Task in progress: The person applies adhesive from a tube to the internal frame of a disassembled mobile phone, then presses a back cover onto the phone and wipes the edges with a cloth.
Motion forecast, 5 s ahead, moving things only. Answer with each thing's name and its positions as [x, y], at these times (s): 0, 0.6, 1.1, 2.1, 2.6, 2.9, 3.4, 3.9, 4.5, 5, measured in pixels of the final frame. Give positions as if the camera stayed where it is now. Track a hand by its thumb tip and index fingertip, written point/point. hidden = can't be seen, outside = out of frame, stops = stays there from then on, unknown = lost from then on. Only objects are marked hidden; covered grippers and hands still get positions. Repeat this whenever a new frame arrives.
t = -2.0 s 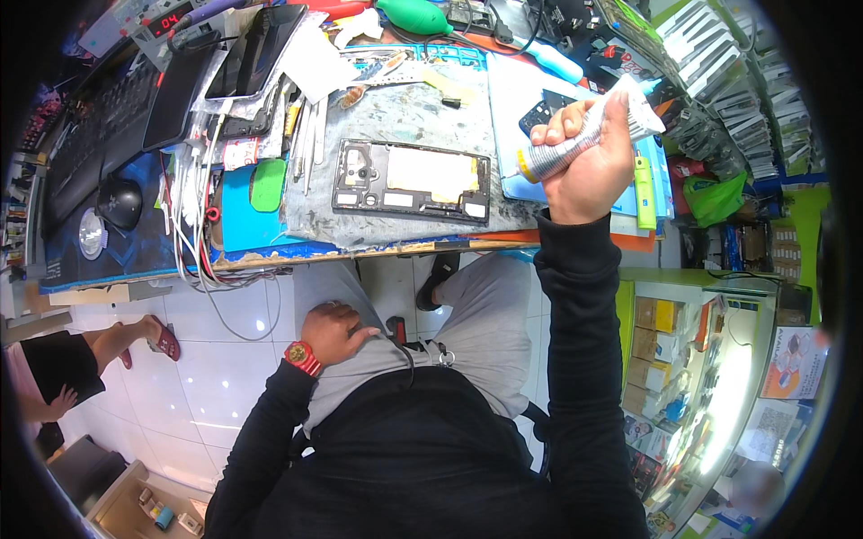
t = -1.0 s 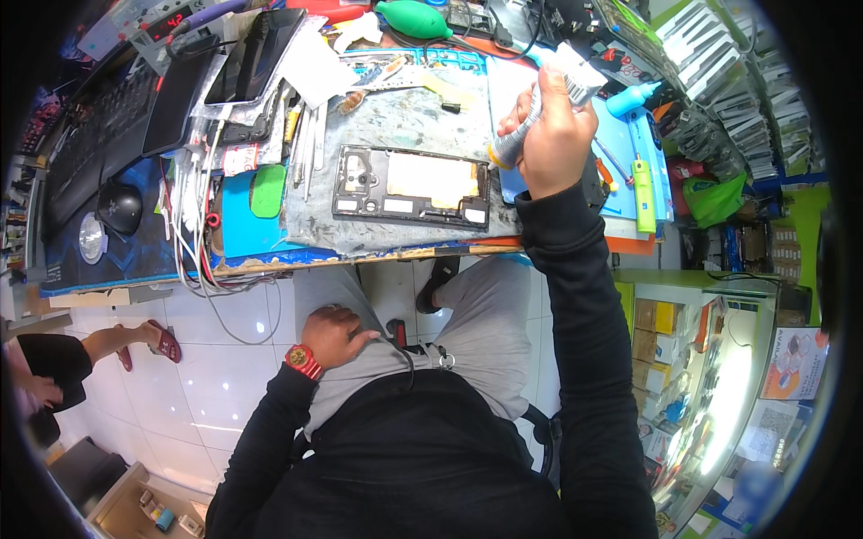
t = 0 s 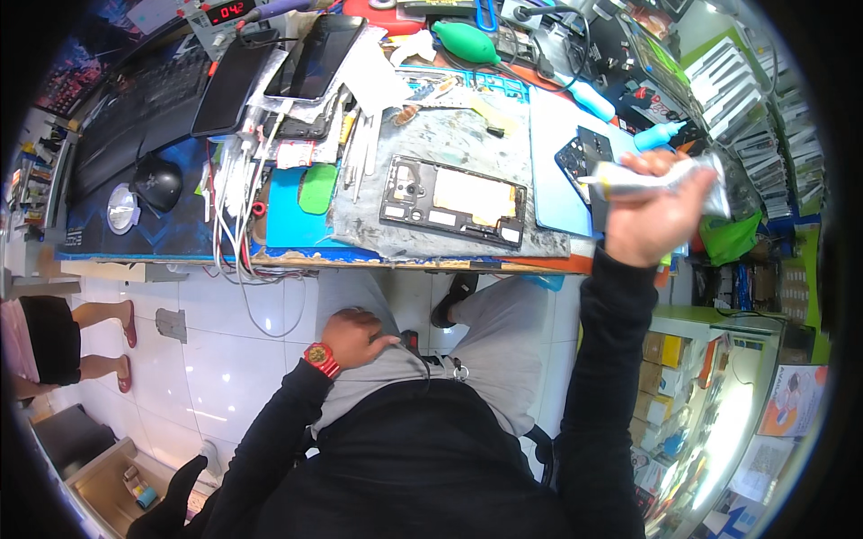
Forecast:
white adhesive tube: [654, 181] [614, 366] [466, 393] [370, 385] [411, 395] [415, 392] [419, 391] [460, 382] [620, 119] hidden
left hand: [396, 341]/[370, 338] [454, 386]/[453, 363] [495, 410]/[489, 385] [399, 382]/[371, 371] [430, 392]/[412, 382] [433, 391]/[417, 379] [436, 389]/[419, 377] [451, 383]/[454, 368] [509, 394]/[506, 336] [365, 371]/[357, 353]
right hand: [718, 182]/[680, 164] [640, 354]/[633, 352] [512, 341]/[461, 373] [474, 334]/[469, 326] [462, 378]/[460, 373] [472, 378]/[468, 376] [469, 379]/[466, 378] [461, 391]/[472, 361] [613, 148]/[628, 139] [580, 70]/[607, 63]

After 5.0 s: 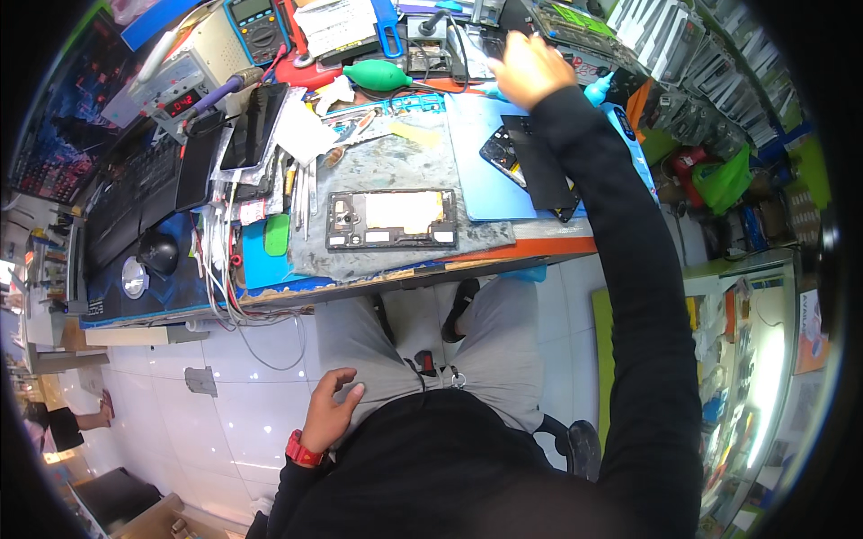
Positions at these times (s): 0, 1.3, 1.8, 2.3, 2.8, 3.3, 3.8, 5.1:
black phone back cover: [538, 167] [476, 328] [498, 308] [383, 214] [382, 216] [384, 217] [381, 219] [388, 214]
left hand: [361, 389]/[353, 374] [461, 355]/[471, 339] [475, 371]/[474, 382] [392, 362]/[385, 357] [391, 356]/[387, 353] [392, 355]/[387, 353] [390, 356]/[386, 352] [382, 294]/[382, 240]
right hand: [488, 61]/[516, 44] [537, 359]/[508, 322] [517, 358]/[488, 281] [410, 237]/[377, 206] [406, 241]/[375, 212] [408, 243]/[375, 212] [408, 245]/[375, 213] [449, 291]/[441, 249]

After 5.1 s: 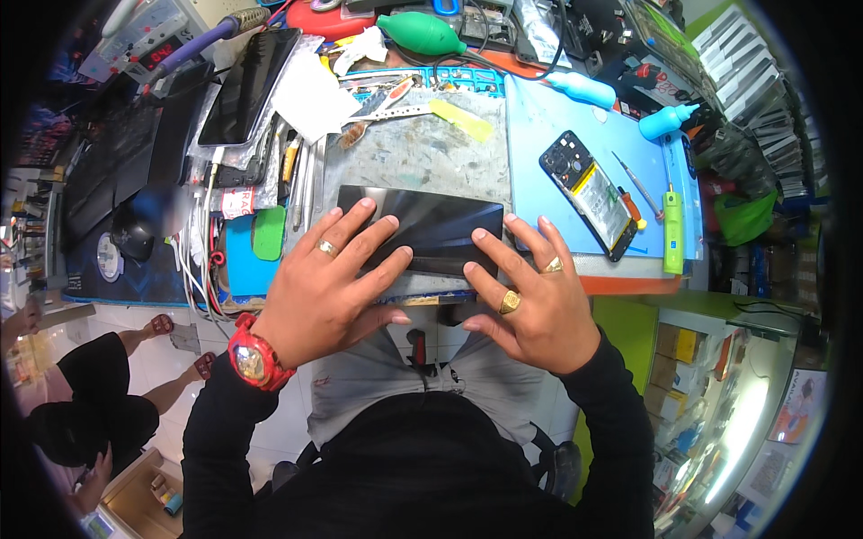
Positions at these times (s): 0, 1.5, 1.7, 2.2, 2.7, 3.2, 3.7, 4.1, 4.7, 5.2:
black phone back cover: [419, 229] [416, 231] [417, 231] [437, 299] [439, 412] [448, 435] [449, 441] [436, 439] [467, 423] [470, 428]
disassembled black phone: [425, 267] [417, 253] [418, 254] [436, 301] [437, 402] [445, 427] [446, 431] [435, 427] [473, 406] [479, 408]
left hand: [396, 315]/[404, 254] [366, 253]/[397, 229] [366, 252]/[397, 228] [348, 366]/[307, 258] [407, 416]/[407, 393] [419, 439]/[417, 419] [428, 444]/[427, 428] [406, 435]/[406, 421] [456, 423]/[448, 411] [447, 418]/[454, 401]
right hand: [475, 322]/[475, 275] [485, 254]/[467, 229] [483, 259]/[468, 229] [507, 305]/[507, 297] [500, 413]/[510, 360] [498, 423]/[507, 406] [471, 434]/[498, 419] [490, 433]/[487, 415] [472, 422]/[472, 401] [487, 423]/[490, 398]

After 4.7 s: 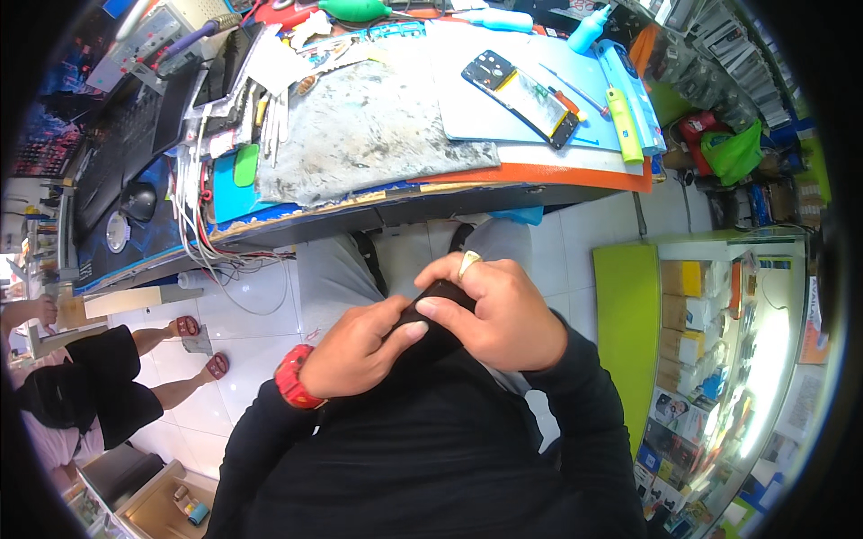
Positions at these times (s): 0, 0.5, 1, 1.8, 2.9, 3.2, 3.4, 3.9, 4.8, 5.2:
black phone back cover: [431, 323] [433, 324] [428, 329] [422, 334] [440, 328] [441, 329] [441, 328] [439, 327] [444, 328] [401, 280]
disassembled black phone: [434, 302] [438, 299] [435, 302] [426, 304] [439, 318] [441, 320] [442, 320] [440, 319] [444, 321] [405, 266]
left hand: [423, 329]/[416, 321] [407, 314]/[416, 302] [401, 306]/[411, 308] [408, 311]/[403, 303] [432, 337]/[427, 314] [431, 335]/[428, 316] [430, 337]/[427, 317] [430, 337]/[423, 321] [424, 334]/[424, 316] [374, 329]/[358, 251]
right hand: [429, 311]/[428, 289] [445, 310]/[447, 285] [444, 313]/[443, 294] [430, 318]/[431, 300] [452, 323]/[455, 303] [448, 330]/[454, 309] [447, 330]/[451, 305] [444, 329]/[445, 311] [443, 332]/[449, 311] [471, 304]/[489, 281]

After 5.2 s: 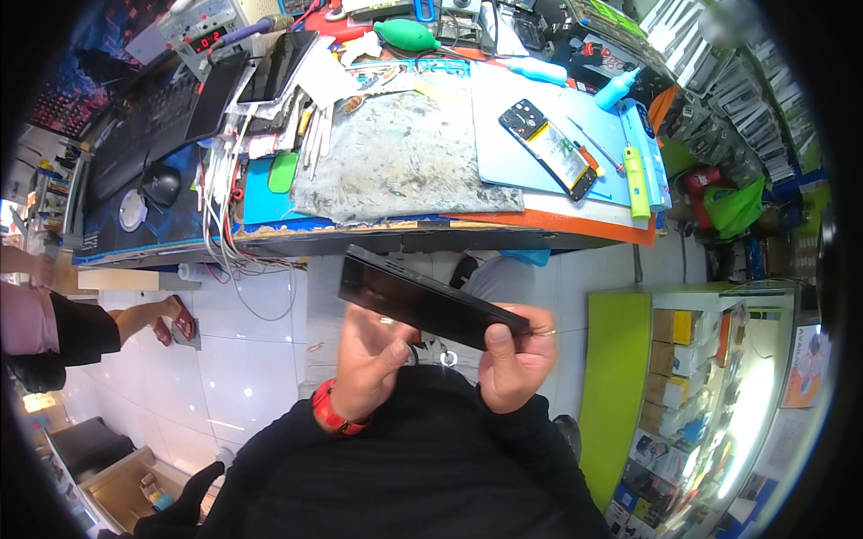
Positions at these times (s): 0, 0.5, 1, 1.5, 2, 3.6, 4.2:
black phone back cover: [429, 305] [368, 320] [414, 313] [352, 321] [304, 315] [286, 322] [287, 322]
disassembled black phone: [434, 292] [375, 313] [425, 307] [362, 321] [307, 314] [290, 322] [292, 321]
light blue squeeze bottle: [539, 71] [539, 71] [539, 71] [539, 71] [539, 71] [552, 69] [460, 123]
left hand: [402, 346]/[387, 271] [364, 326]/[376, 309] [399, 298]/[401, 271] [341, 321]/[358, 308] [287, 312]/[308, 303] [271, 320]/[292, 310] [275, 320]/[294, 309]
right hand: [490, 334]/[508, 315] [409, 356]/[424, 341] [446, 365]/[463, 333] [504, 309]/[509, 301] [329, 106]/[348, 80] [564, 86]/[560, 60] [493, 130]/[472, 107]

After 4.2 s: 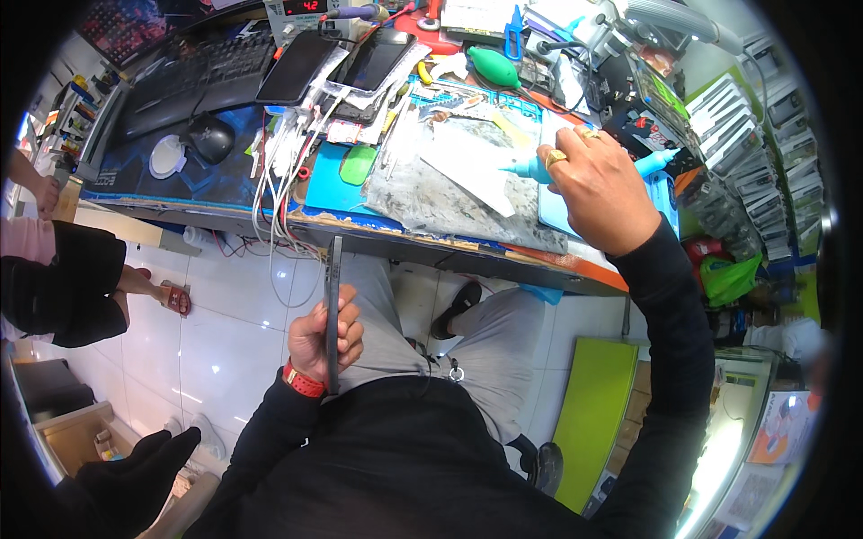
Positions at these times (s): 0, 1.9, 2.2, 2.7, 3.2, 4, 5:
black phone back cover: [329, 315] [378, 310] [386, 281] [386, 358] [406, 295] [406, 303] [386, 377]
disassembled black phone: [334, 315] [387, 309] [398, 280] [397, 353] [415, 297] [415, 304] [397, 372]
white wiping cloth: [469, 166] [434, 320] [383, 337] [411, 306] [407, 348] [412, 353] [433, 308]
light blue squeeze bottle: [542, 168] [606, 139] stops
left hand: [318, 312]/[336, 304] [361, 302]/[379, 302] [365, 300]/[401, 295] [382, 308]/[409, 309] [384, 318]/[414, 312] [385, 328]/[409, 318] [388, 351]/[417, 347]
right hand: [562, 180]/[551, 156] [462, 336]/[460, 317] [409, 384]/[385, 357] [430, 359]/[411, 330] [423, 391]/[402, 365] [425, 398]/[405, 373] [450, 354]/[436, 326]

